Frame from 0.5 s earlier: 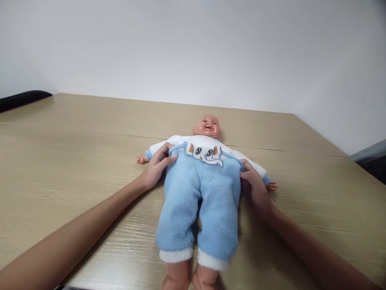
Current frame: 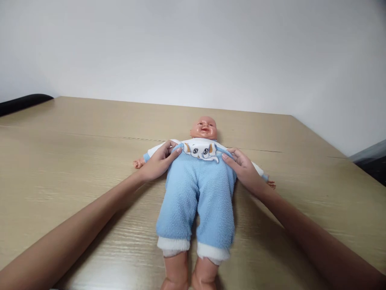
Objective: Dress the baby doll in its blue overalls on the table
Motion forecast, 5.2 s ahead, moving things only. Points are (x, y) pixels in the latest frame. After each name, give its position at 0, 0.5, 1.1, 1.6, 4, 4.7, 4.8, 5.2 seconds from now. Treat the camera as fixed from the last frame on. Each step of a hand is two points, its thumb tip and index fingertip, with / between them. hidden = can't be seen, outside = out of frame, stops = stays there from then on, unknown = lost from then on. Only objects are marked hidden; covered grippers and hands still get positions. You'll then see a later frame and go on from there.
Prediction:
left hand: (182, 148)/(182, 150) (178, 148)/(178, 151) (173, 146)/(172, 145) (172, 148)/(171, 149) unknown
right hand: (223, 154)/(223, 157) (223, 155)/(225, 160) (183, 130)/(182, 128) (162, 146)/(160, 140) (194, 132)/(197, 137) (191, 132)/(197, 137) (192, 133)/(198, 139) (201, 145)/(210, 150)

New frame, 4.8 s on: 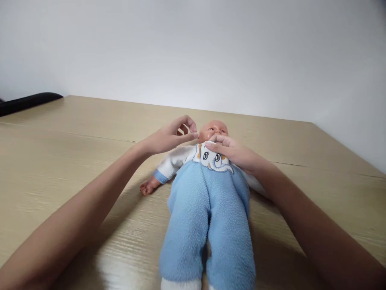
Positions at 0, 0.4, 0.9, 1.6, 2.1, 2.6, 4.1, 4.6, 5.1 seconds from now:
left hand: (198, 138)/(196, 136) (184, 177)/(180, 166) (185, 163)/(190, 159) (250, 164)/(246, 161) (261, 171)/(261, 165) (258, 156)/(247, 157) (226, 147)/(229, 144) (226, 153)/(232, 151) (226, 154)/(232, 152)
right hand: (205, 144)/(210, 150) (214, 157)/(223, 162) (222, 155)/(228, 157) (277, 195)/(280, 179) (252, 163)/(251, 155) (253, 173)/(243, 173) unknown

